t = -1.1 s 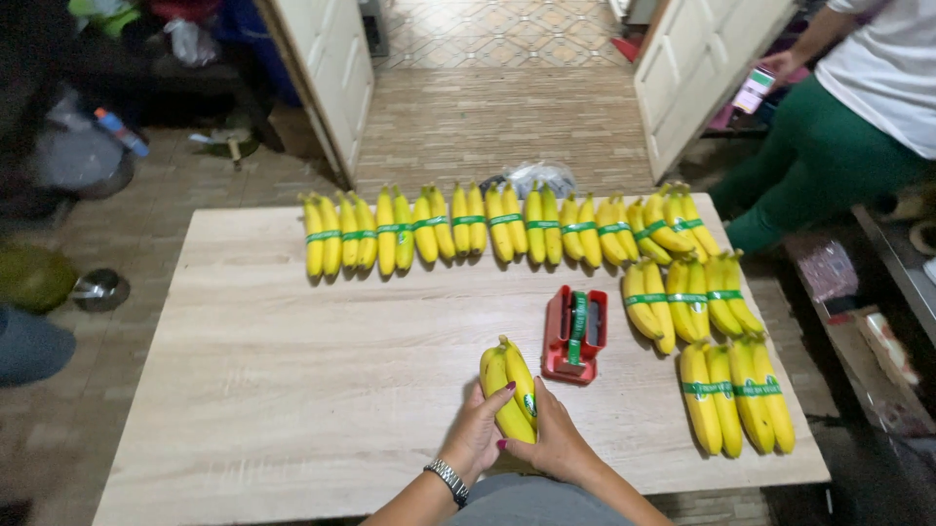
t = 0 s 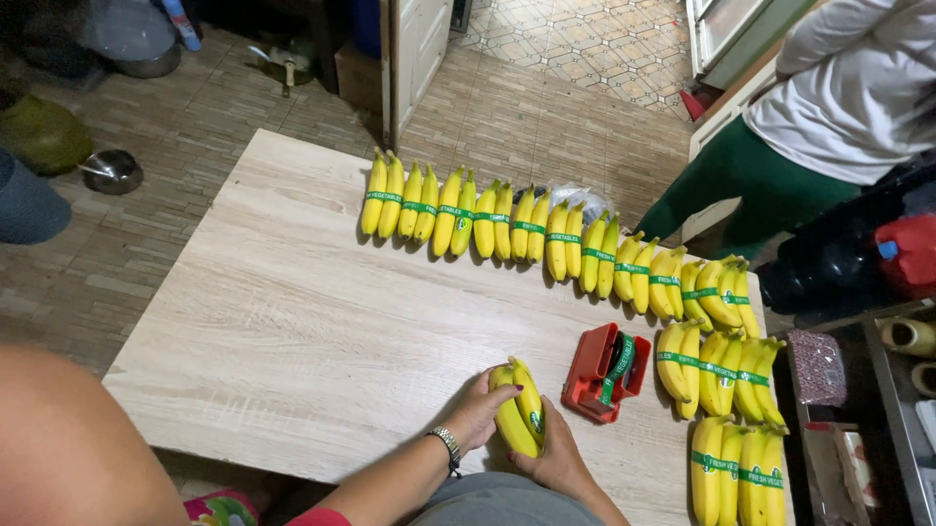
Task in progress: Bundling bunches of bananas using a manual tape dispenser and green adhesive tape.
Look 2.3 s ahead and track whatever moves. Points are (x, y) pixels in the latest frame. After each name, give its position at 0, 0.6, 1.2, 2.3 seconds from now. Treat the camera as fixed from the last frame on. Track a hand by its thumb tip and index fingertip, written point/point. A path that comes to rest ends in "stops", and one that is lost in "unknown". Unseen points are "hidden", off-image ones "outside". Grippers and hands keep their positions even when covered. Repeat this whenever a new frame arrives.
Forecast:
pair of yellow bananas with a sticker: (518, 408) (513, 417) (543, 427) (572, 436)
left hand: (522, 388)/(515, 370) (520, 388)/(512, 370) (550, 389)/(538, 357) (609, 408)/(602, 408)
right hand: (509, 454)/(540, 395) (502, 466)/(521, 417) (537, 476)/(557, 419) (578, 474)/(584, 412)

